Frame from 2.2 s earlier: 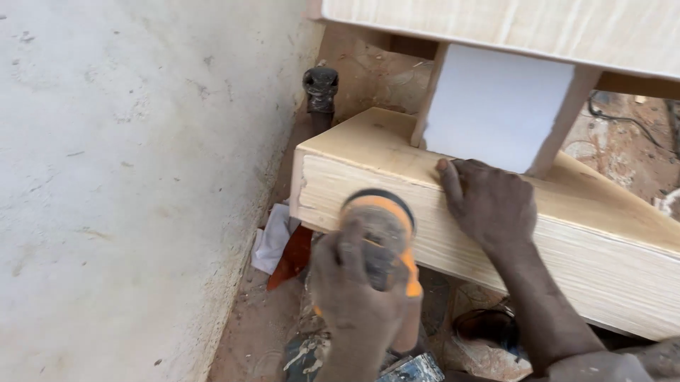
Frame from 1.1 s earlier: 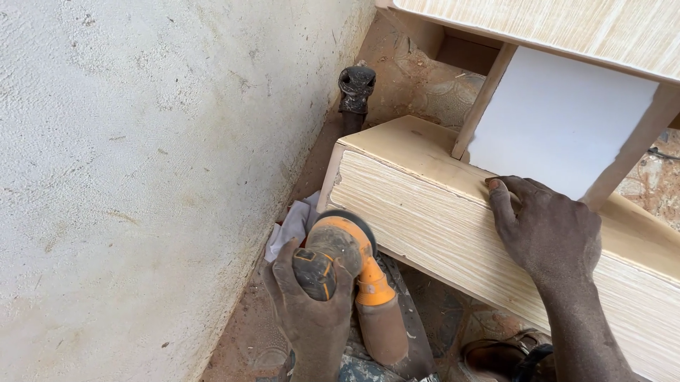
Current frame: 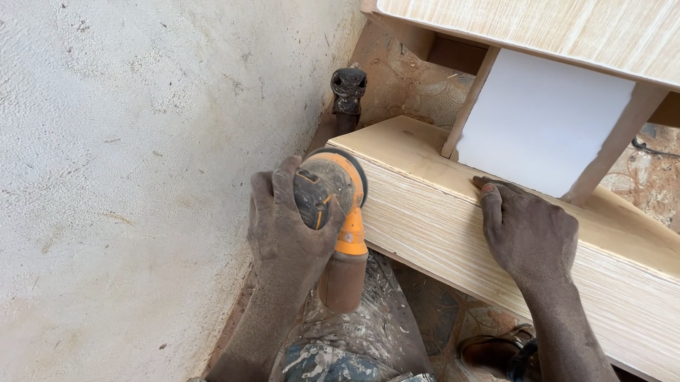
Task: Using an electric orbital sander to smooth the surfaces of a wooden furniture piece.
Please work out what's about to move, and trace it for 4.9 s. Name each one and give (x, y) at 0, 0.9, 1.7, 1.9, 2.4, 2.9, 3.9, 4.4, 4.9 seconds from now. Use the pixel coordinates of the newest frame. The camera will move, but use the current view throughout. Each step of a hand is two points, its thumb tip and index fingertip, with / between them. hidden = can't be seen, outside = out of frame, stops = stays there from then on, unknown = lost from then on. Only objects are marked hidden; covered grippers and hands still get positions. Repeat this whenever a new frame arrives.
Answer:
orange and black orbital sander: (327, 207) (373, 234) (656, 352) outside outside outside outside (497, 292) outside
wooden furniture piece with white column: (537, 143) (524, 151) (588, 183) (599, 192) (597, 189) (598, 192) (601, 183) (551, 164) (560, 173)
left hand: (336, 201)/(295, 157) (374, 224)/(338, 180) outside outside outside outside outside (506, 290)/(498, 236) outside
right hand: (494, 187)/(501, 196) (644, 252)/(617, 240) outside outside outside outside outside outside outside

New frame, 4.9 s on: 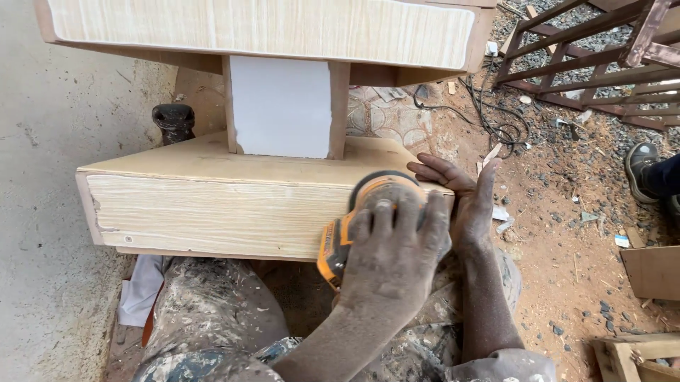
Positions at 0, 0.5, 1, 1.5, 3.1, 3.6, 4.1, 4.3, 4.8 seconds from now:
orange and black orbital sander: (374, 225) (309, 219) (407, 220) (163, 206) (246, 277) (209, 276) (178, 258) (185, 249) (183, 235)
wooden furniture piece with white column: (282, 127) (296, 127) (293, 135) (260, 134) (211, 121) stops
left hand: (423, 255)/(438, 192) (343, 235)/(317, 181) (442, 244)/(469, 189) (169, 196)/(114, 158) (299, 290)/(275, 258) (212, 278)/(181, 259) (201, 266)/(169, 244) (200, 254)/(166, 232) (211, 240)/(180, 221)
right hand: (499, 169)/(425, 157) (497, 164)/(415, 159) (511, 166)/(433, 159) (366, 180)/(378, 184) unknown

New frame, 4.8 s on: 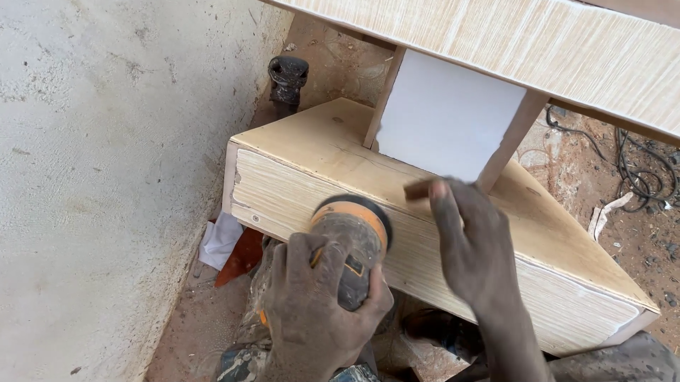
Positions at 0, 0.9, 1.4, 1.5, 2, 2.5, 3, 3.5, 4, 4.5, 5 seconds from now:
orange and black orbital sander: (345, 255) (352, 262) (324, 234) (327, 222) (254, 192) (363, 245) (266, 189) (249, 193) (237, 199) (234, 197) (278, 219)
wooden furniture piece with white column: (443, 138) (445, 135) (442, 136) (438, 136) (432, 135) (435, 133) (442, 138) (439, 132) (401, 118) (403, 115) (398, 112)
left hand: (372, 270)/(347, 239) (375, 274)/(344, 241) (335, 235)/(299, 203) (344, 223)/(307, 201) (229, 165)/(209, 162) (399, 249)/(362, 222) (263, 159)/(246, 150) (236, 166)/(226, 157) (235, 192)/(215, 184) (235, 194)/(216, 190) (284, 222)/(267, 213)
right hand: (440, 195)/(407, 209) (424, 155)/(373, 176) (403, 167)/(375, 173) (398, 169)/(374, 168) (368, 179)/(382, 167) (446, 196)/(431, 179) (475, 212)/(467, 202) (351, 171)/(353, 159) (315, 170)/(321, 153) (322, 162)/(331, 166) (319, 151)/(317, 154)

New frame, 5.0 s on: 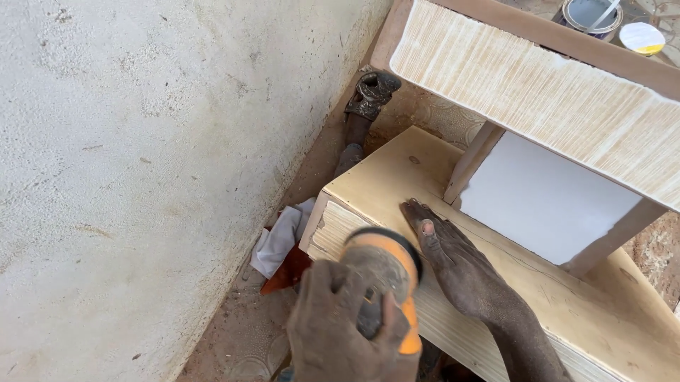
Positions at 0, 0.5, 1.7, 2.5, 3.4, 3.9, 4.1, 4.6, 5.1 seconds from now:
orange and black orbital sander: (377, 286) (369, 268) (354, 283) (303, 278) (362, 280) (351, 267) (318, 252) (328, 239) (333, 248)
wooden furniture piece with white column: (540, 215) (540, 213) (564, 239) (583, 253) (561, 221) (561, 221) (548, 211) stops
left hand: (383, 292)/(366, 278) (373, 268)/(353, 253) (352, 280)/(333, 266) (249, 246)/(251, 239) (336, 232)/(311, 227) (359, 282)/(334, 233) (327, 254)/(297, 210) (335, 250)/(298, 209) (333, 252)/(302, 205)
right hand: (430, 225)/(411, 211) (433, 223)/(412, 212) (486, 218)/(419, 208) (490, 209)/(410, 206) (357, 295)/(345, 241) (401, 234)/(387, 197) (400, 195)/(380, 179) (399, 204)/(378, 181) (399, 204)/(377, 183)

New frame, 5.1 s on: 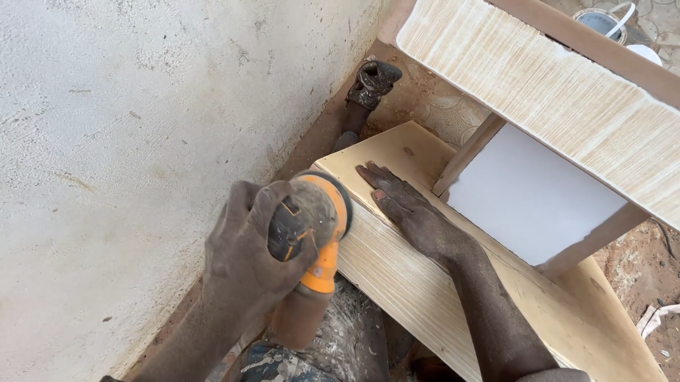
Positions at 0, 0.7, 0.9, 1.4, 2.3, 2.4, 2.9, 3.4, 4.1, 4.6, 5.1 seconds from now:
orange and black orbital sander: (308, 226) (302, 210) (313, 231) (309, 216) (310, 198) (343, 220) (354, 232) (331, 226) (296, 209) (312, 214) (304, 207)
wooden furniture piece with white column: (526, 210) (522, 213) (524, 211) (530, 215) (529, 219) (528, 214) (537, 217) (532, 221) (524, 215) (513, 205) (517, 208)
left hand: (307, 230)/(283, 178) (305, 218)/(280, 162) (316, 246)/(291, 197) (316, 223)/(285, 175) (319, 203)/(290, 153) (345, 227)/(323, 172) (357, 245)/(339, 182) (335, 232)/(309, 175) (302, 211)/(274, 162) (315, 221)/(294, 162) (308, 215)/(282, 158)
right hand: (379, 191)/(363, 171) (378, 191)/(362, 172) (384, 189)/(366, 174) (398, 181)/(375, 177) (428, 167)/(372, 174) (433, 164)/(375, 174) (449, 162)/(381, 171) (436, 166)/(375, 173) (397, 177)/(373, 168) stops

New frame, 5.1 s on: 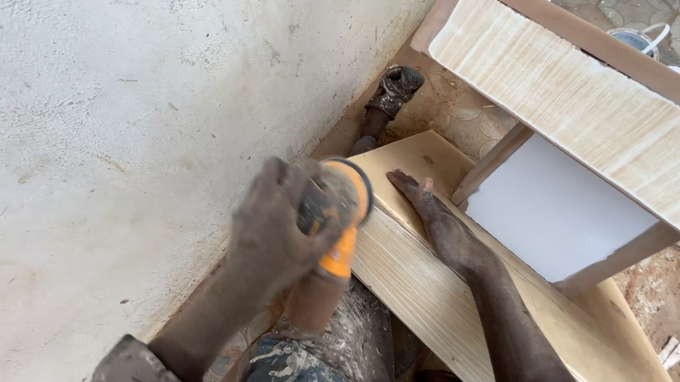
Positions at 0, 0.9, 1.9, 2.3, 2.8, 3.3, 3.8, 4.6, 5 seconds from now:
orange and black orbital sander: (331, 212) (301, 199) (314, 216) (310, 220) (307, 223) (308, 200) (274, 242) (302, 218) (305, 215)
wooden furniture piece with white column: (549, 225) (558, 225) (557, 226) (556, 224) (549, 223) (541, 218) (539, 211) (526, 200) (534, 201)
left hand: (335, 220)/(314, 163) (319, 199)/(276, 156) (324, 212)/(285, 171) (313, 222)/(280, 182) (308, 226)/(286, 186) (309, 209)/(291, 166) (275, 252)/(253, 212) (312, 237)/(283, 188) (313, 227)/(281, 180)
right hand: (424, 184)/(393, 177) (427, 186)/(396, 177) (424, 188)/(398, 180) (420, 184)/(398, 177) (412, 170)/(404, 177) (407, 175)/(407, 179) (352, 196)/(367, 154) (362, 162)/(358, 149) (364, 152)/(356, 151)

